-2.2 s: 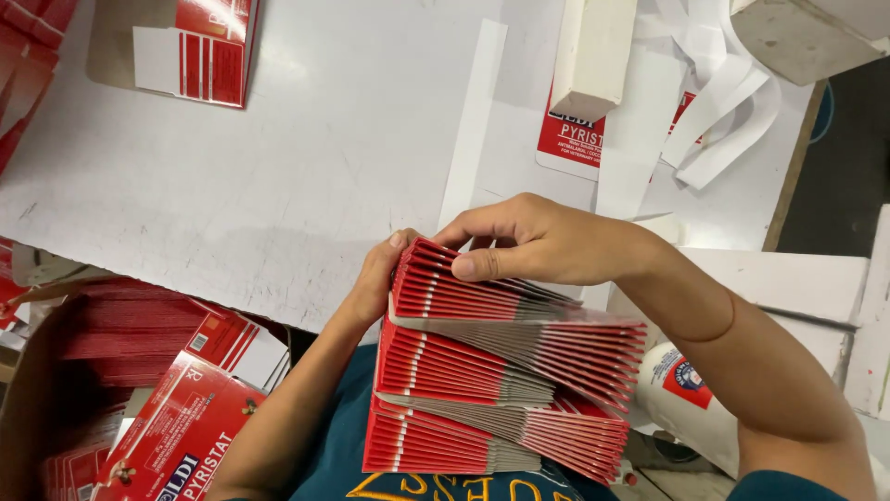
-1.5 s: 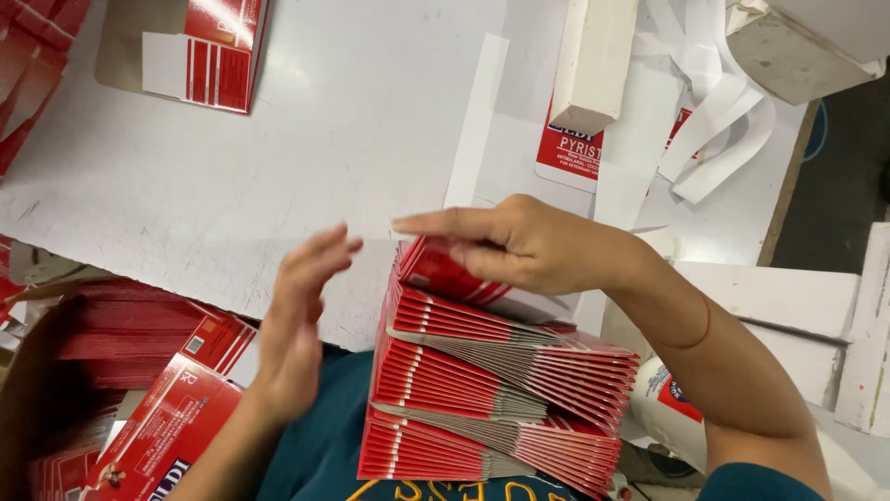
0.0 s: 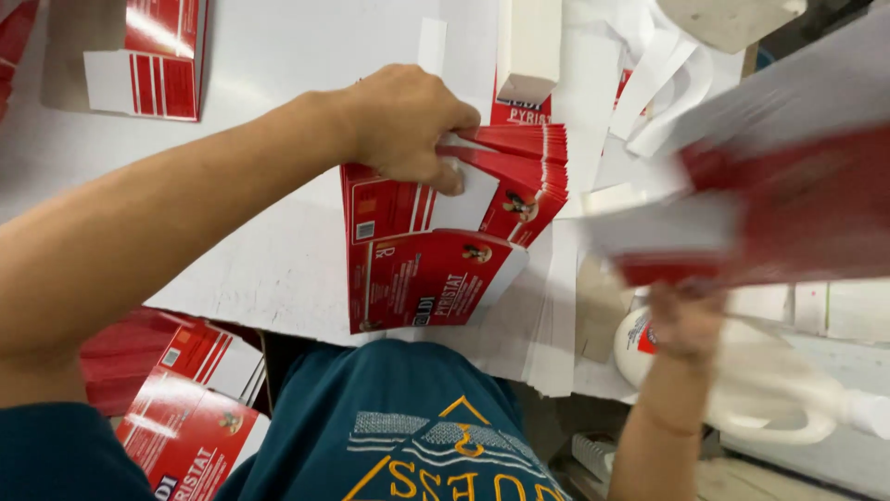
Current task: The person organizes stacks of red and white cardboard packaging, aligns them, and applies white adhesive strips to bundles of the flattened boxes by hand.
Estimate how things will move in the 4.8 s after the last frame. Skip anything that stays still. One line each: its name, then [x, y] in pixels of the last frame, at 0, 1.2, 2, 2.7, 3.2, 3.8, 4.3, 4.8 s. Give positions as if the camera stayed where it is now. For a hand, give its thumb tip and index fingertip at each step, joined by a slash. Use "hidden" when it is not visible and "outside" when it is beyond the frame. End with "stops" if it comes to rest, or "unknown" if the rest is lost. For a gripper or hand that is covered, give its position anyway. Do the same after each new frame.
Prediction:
stack of flattened red and white cartons: [442, 230] [449, 332] [432, 353] [449, 280] [434, 325] [449, 320] [435, 312] [443, 321]
left hand: [452, 185]/[461, 139] [285, 290]/[365, 219] [293, 312]/[342, 268] [205, 193]/[272, 162] [340, 240]/[366, 267] [321, 257]/[351, 233] [322, 262]/[331, 231] [317, 272]/[342, 238]
right hand: [650, 280]/[686, 237] [518, 309]/[498, 277] [530, 293]/[492, 296] [457, 326]/[446, 247] [445, 379]/[440, 273] [631, 327]/[583, 277] [602, 333]/[578, 275] [613, 342]/[577, 288]

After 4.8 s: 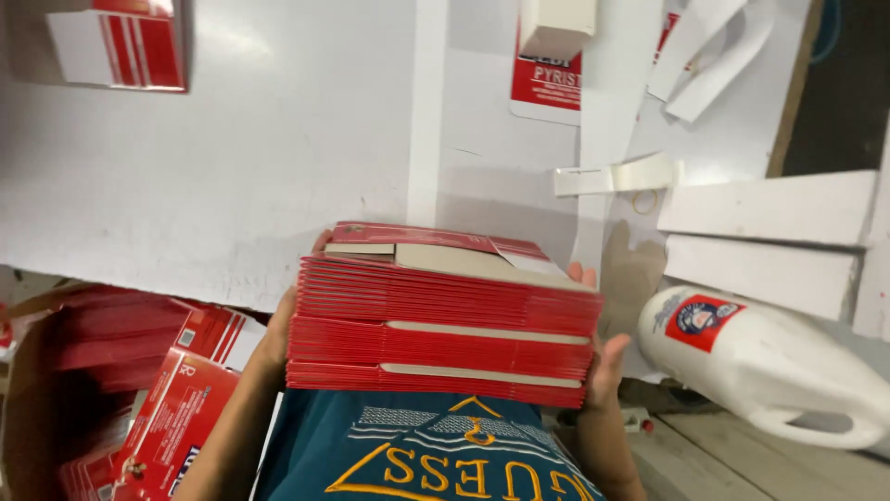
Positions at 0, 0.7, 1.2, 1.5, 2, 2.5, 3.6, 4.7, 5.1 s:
stack of flattened red and white cartons: [442, 317] [441, 325] [444, 337] [449, 323] [452, 307] [452, 327] [449, 319] [462, 291] [445, 234]
left hand: [304, 276]/[329, 233] [332, 236]/[343, 246] [324, 244]/[351, 258] [341, 299]/[339, 249] [350, 296]/[343, 249] [356, 315]/[361, 269] [364, 309]/[371, 263] [371, 299]/[378, 260] [346, 317]/[349, 240]
right hand: [625, 332]/[586, 269] [593, 278]/[564, 272] [586, 294]/[571, 292] [609, 316]/[596, 266] [671, 336]/[621, 259] [548, 419]/[584, 275] [529, 374]/[561, 283] [551, 321]/[558, 230] [533, 195]/[504, 165]

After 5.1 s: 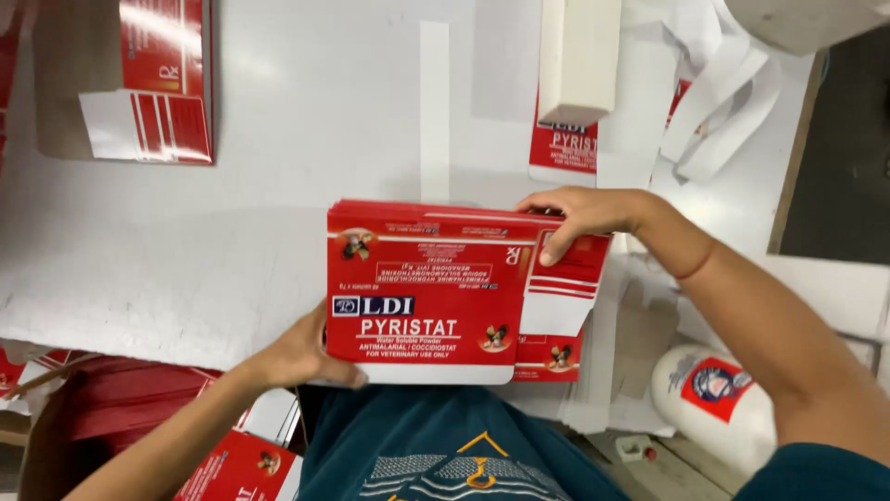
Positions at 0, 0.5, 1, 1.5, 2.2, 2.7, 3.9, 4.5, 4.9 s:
stack of flattened red and white cartons: [459, 295] [434, 285] [440, 261] [442, 250] [437, 251] [436, 247] [464, 258] stops
long white paper band: [435, 118] [435, 118] [435, 118] [435, 118] [458, 356] [461, 359] [460, 285] [464, 264] [462, 270]
left hand: [360, 386]/[360, 297] [356, 372]/[325, 304] [436, 320]/[452, 210] [434, 316]/[449, 199] [435, 315]/[442, 199] [437, 319]/[441, 194] [481, 322]/[444, 205] [478, 318]/[450, 210] [476, 319]/[473, 229]
right hand: [550, 260]/[517, 221] [510, 231]/[485, 212] [513, 214]/[493, 195] [528, 208]/[545, 167] [479, 389]/[460, 381] [474, 394]/[468, 389] [477, 264]/[482, 248] [452, 178]/[454, 91] [448, 139]/[472, 41]

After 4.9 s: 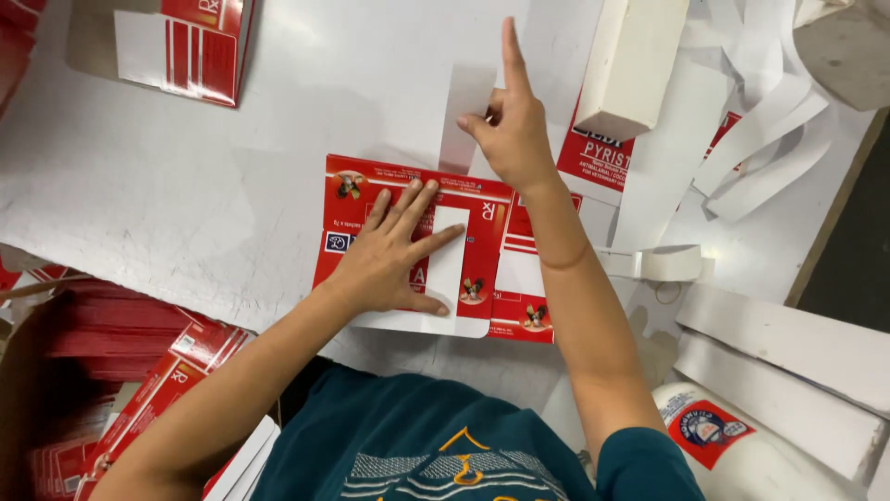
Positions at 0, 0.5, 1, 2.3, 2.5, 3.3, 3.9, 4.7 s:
stack of flattened red and white cartons: [445, 250] [444, 249] [437, 247] [433, 229] stops
long white paper band: [445, 262] [443, 238] [435, 243] [425, 214] stops
bunch of white adhesive strips: [649, 263] [649, 263] [649, 263] [648, 241] [645, 237] [655, 226] [647, 228] [627, 217]
short white adhesive strip: hidden hidden hidden hidden hidden hidden [642, 231] [688, 239]
left hand: [445, 315]/[462, 224] [453, 297]/[440, 194] [448, 289]/[447, 202] [443, 280]/[446, 208] stops
right hand: [457, 125]/[504, 26] [450, 256]/[445, 246] [417, 162]/[451, 130] [635, 254]/[645, 256] [660, 245]/[671, 251] [635, 257]/[638, 236] [633, 232]/[654, 229] [675, 220]/[686, 223]

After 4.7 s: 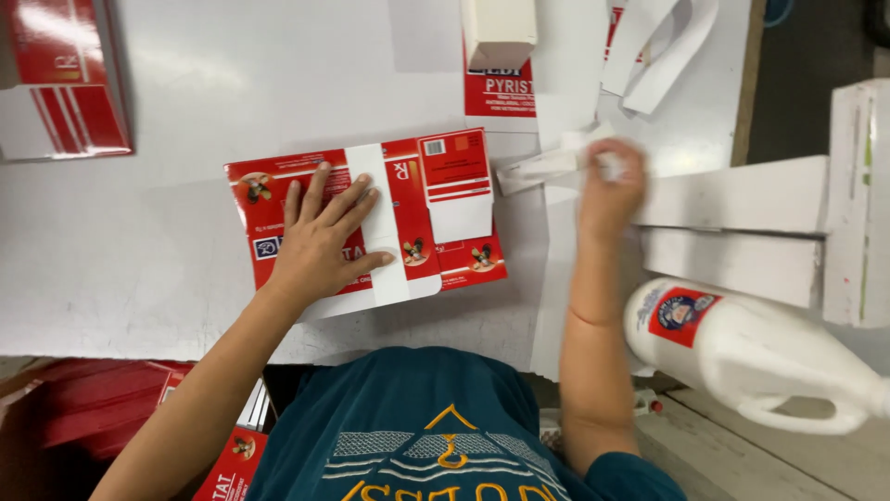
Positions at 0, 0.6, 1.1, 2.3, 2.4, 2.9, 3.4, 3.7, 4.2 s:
stack of flattened red and white cartons: [369, 223] [370, 230] [367, 227] [392, 295] [396, 332] [408, 312] [402, 288] [419, 284] [403, 219]
long white paper band: [377, 223] [379, 222] [376, 223] [407, 290] [411, 331] [422, 313] [419, 288] [432, 284] [445, 209]
bunch of white adhesive strips: [553, 164] [515, 115] stops
short white adhesive strip: [609, 166] [384, 242] [382, 236] hidden hidden hidden hidden hidden [419, 254]
left hand: [393, 262]/[373, 194] [377, 267]/[375, 192] [387, 267]/[371, 187] [300, 359]/[221, 272] [303, 393]/[224, 294] [308, 385]/[241, 283] [308, 316]/[277, 239] [309, 303]/[281, 232] [259, 312]/[253, 238]
right hand: [592, 151]/[602, 151] [382, 237]/[374, 187] [381, 220]/[385, 149] [500, 319]/[535, 237] [495, 360]/[538, 264] [506, 342]/[514, 297] [502, 359]/[561, 238] [509, 330]/[533, 234] [537, 238]/[536, 182]

